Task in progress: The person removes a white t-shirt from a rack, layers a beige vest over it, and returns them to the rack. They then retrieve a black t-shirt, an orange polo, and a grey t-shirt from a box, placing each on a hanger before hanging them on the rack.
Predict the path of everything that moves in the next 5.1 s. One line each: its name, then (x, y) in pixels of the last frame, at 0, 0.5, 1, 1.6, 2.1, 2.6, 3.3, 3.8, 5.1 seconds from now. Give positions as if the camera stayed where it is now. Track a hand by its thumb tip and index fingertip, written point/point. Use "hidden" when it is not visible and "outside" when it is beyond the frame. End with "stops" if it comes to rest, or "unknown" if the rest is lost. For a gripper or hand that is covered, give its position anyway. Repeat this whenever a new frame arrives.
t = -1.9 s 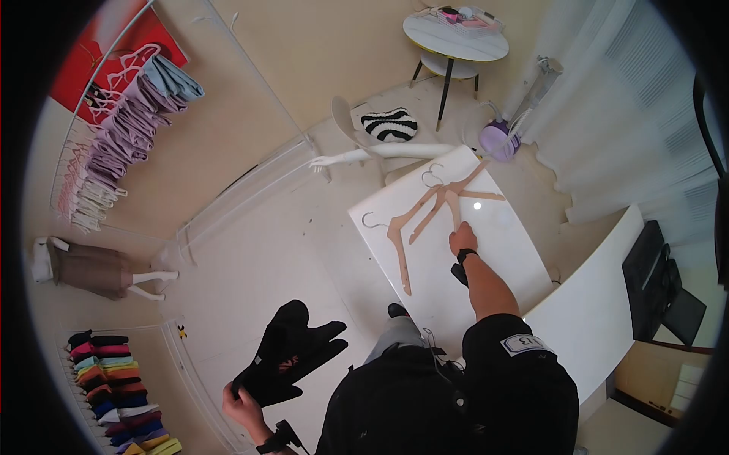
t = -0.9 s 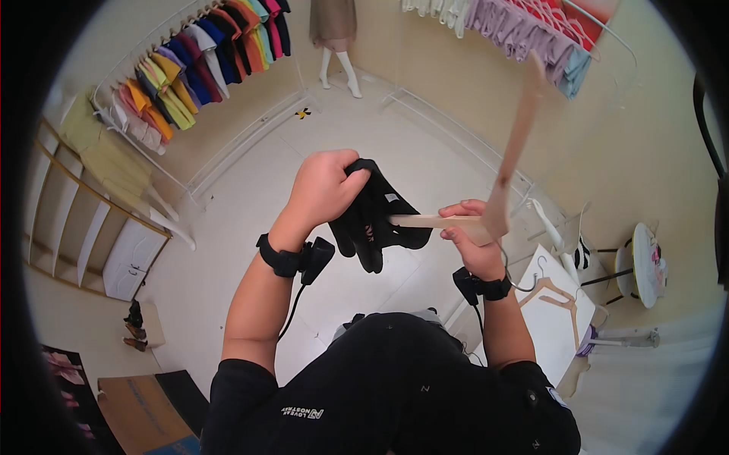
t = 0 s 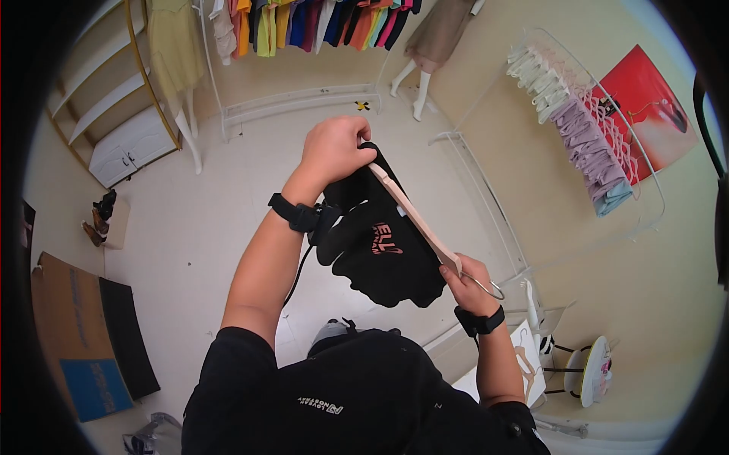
black HELLO t-shirt: (382, 241) (386, 256) (397, 246) (390, 240) (387, 245) (387, 234) (399, 229) (411, 190) (301, 63)
wooden hanger: (444, 256) (442, 250) (455, 247) (464, 243) (469, 246) (473, 233) (427, 180) (406, 119) (309, 20)
left hand: (365, 149)/(361, 139) (418, 219)/(415, 210) (368, 214)/(361, 178) (346, 187)/(358, 173) (350, 174)/(347, 155) (316, 184)/(313, 166) (363, 192)/(347, 184) (353, 147)/(337, 141) (256, 56)/(243, 52)
right hand: (443, 268)/(445, 266) (439, 258)/(444, 255) (451, 252)/(447, 247) (461, 251)/(457, 248) (462, 253)/(465, 253) (467, 241)/(467, 239) (483, 209)/(480, 182) (489, 174)/(483, 170) (352, 35)/(354, 32)

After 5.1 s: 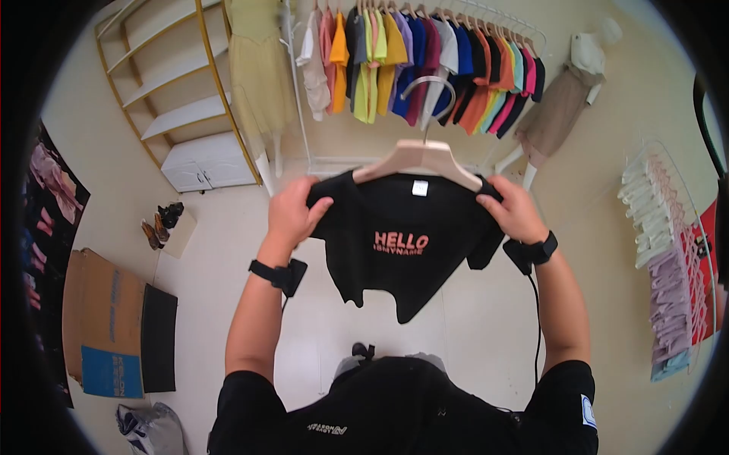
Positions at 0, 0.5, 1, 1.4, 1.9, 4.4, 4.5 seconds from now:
black HELLO t-shirt: (399, 237) (345, 160) (339, 106) (350, 72) (343, 44) hidden hidden
wooden hanger: (420, 156) (347, 116) (340, 84) (360, 41) (354, 11) hidden hidden
left hand: (335, 201)/(317, 187) (288, 141)/(275, 135) (298, 94)/(290, 88) (318, 59)/(321, 56) (329, 43)/(326, 36) (304, 278)/(311, 282) (294, 283)/(301, 286)
right hand: (480, 202)/(483, 192) (425, 144)/(423, 135) (393, 109)/(388, 113) (383, 60)/(378, 71) (365, 30)/(363, 36) (210, 221)/(213, 219) (205, 222)/(208, 221)

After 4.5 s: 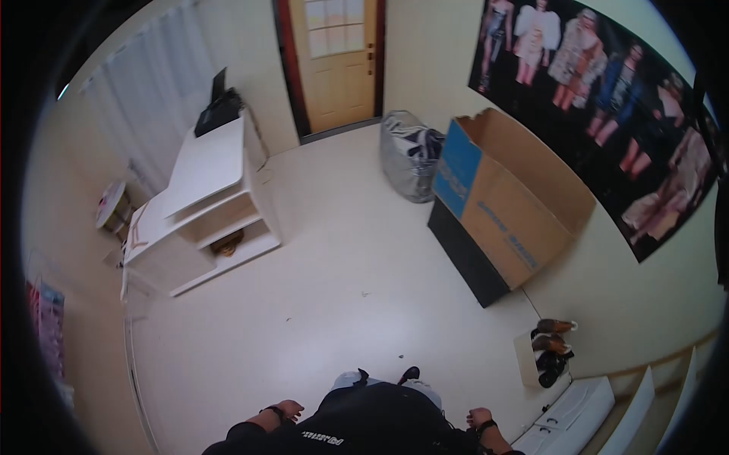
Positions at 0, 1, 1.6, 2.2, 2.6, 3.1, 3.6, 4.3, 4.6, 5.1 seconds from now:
orange polo with checked collar: hidden (476, 169) (476, 169) (476, 169) (477, 163) (491, 119) (493, 92) (442, 88) (402, 89) (281, 146)
left hand: (304, 409)/(302, 408) (363, 227)/(363, 231) (375, 243)/(373, 248) (372, 262)/(368, 268) unknown
right hand: (469, 410)/(467, 413) (538, 205)/(538, 204) (505, 186)/(505, 187) (466, 204)/(466, 208) (458, 184)/(455, 180) (507, 130)/(500, 128) (482, 116)/(480, 111) (438, 102)/(431, 98) (386, 108)/(370, 109) (274, 134)/(272, 134)

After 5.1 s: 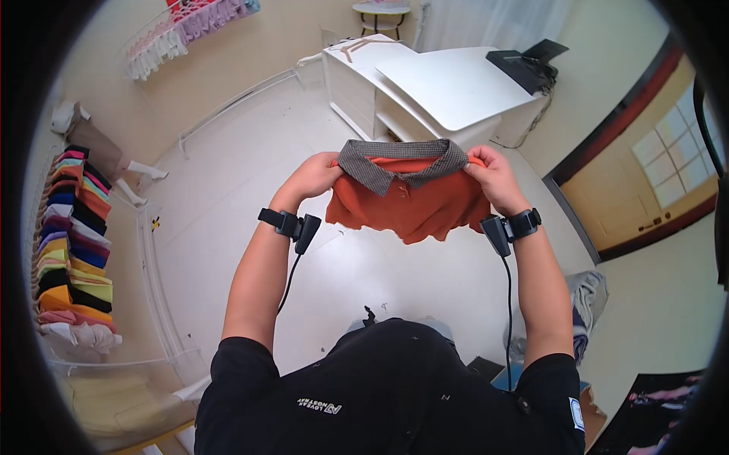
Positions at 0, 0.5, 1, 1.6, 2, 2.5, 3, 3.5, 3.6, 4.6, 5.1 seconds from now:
wooden hanger: (367, 41) (367, 41) (367, 41) (367, 41) (367, 41) (367, 41) (369, 41) (374, 40) (377, 34) (263, 36) (258, 34)
orange polo with checked collar: (404, 199) (385, 109) (347, 73) (307, 77) (313, 59) (322, 47) (309, 49) (287, 33) (271, 26) (264, 81) (272, 65)
left hand: (348, 165)/(351, 169) (322, 74)/(324, 73) (302, 74)/(304, 78) (299, 71)/(299, 71) (313, 59)/(312, 59) (305, 39)/(307, 39) (298, 38)/(301, 36) outside/(254, 1) outside (268, 89)/(258, 92) (282, 94)/(280, 99)
right hand: (465, 163)/(463, 160) (426, 64)/(427, 66) (380, 40)/(383, 43) (307, 55)/(309, 57) (317, 37)/(316, 39) (341, 52)/(343, 55) (357, 51)/(364, 54) (370, 46)/(371, 47) (372, 42)/(373, 44) (279, 49)/(274, 52) (265, 52)/(268, 52)

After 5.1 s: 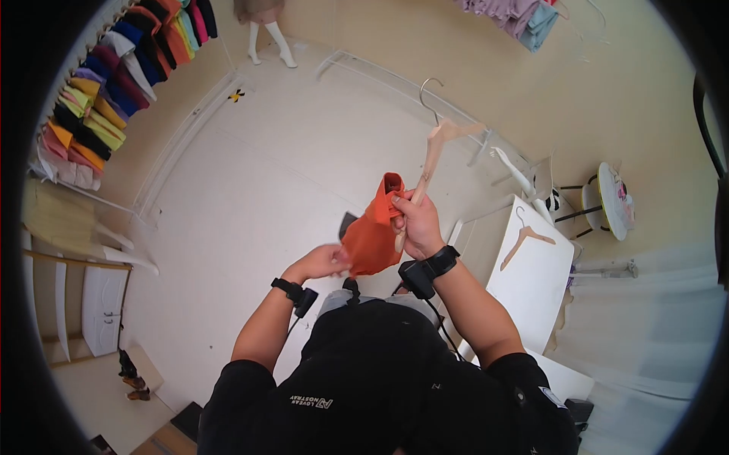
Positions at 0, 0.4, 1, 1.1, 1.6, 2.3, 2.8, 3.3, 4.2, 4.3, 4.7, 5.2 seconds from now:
wooden hanger: (440, 134) (434, 149) (445, 132) (467, 155) (448, 177) (425, 164) (460, 149) (471, 161) (522, 155) (511, 147) (479, 171) (489, 184)
orange polo with checked collar: (374, 233) (382, 220) (379, 195) (380, 195) (400, 210) (450, 206) (497, 201) (502, 212) (477, 206) (468, 199) (443, 193) (473, 223)
left hand: (346, 266)/(345, 261) (370, 197)/(378, 199) (377, 152)/(392, 162) (374, 146)/(394, 154) (439, 165)/(456, 164) (513, 295)/(536, 271) (413, 141)/(417, 132) (445, 167)/(446, 160) (556, 118)/(546, 115) (547, 122)/(539, 119) (517, 101)/(506, 101) (427, 136)/(445, 143)
right hand: (394, 196)/(403, 197) (396, 214)/(403, 214) (431, 191)/(429, 194) (445, 208)/(440, 210) (412, 256)/(415, 255) (443, 277)/(439, 269) (471, 244)/(471, 232) (485, 248)/(481, 240) (448, 253)/(459, 230) (449, 252)/(449, 234) (458, 250)/(441, 243) (489, 252)/(463, 267)

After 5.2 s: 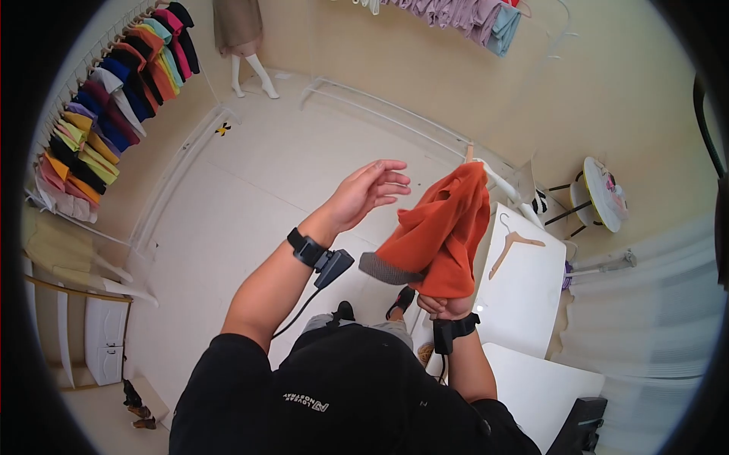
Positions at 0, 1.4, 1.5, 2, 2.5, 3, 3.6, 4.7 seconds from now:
wooden hanger: (456, 193) (409, 185) (406, 187) (405, 197) (389, 203) (364, 207) (385, 237) (437, 246)
orange polo with checked collar: (439, 233) (414, 200) (409, 206) (419, 216) (415, 220) (410, 233) (368, 276) (409, 274)
left hand: (380, 154)/(401, 158) (373, 192)/(380, 184) (345, 160)/(353, 158) (379, 190)/(385, 194) (375, 187)/(390, 189) (350, 189)/(367, 188) (372, 221)/(385, 233) (354, 245)/(355, 257)
right hand: (459, 260)/(432, 278) (416, 249)/(406, 268) (416, 252)/(410, 276) (423, 256)/(417, 281) (437, 251)/(439, 236) (481, 261)/(481, 260) (394, 242)/(389, 216) (454, 273)/(458, 256)

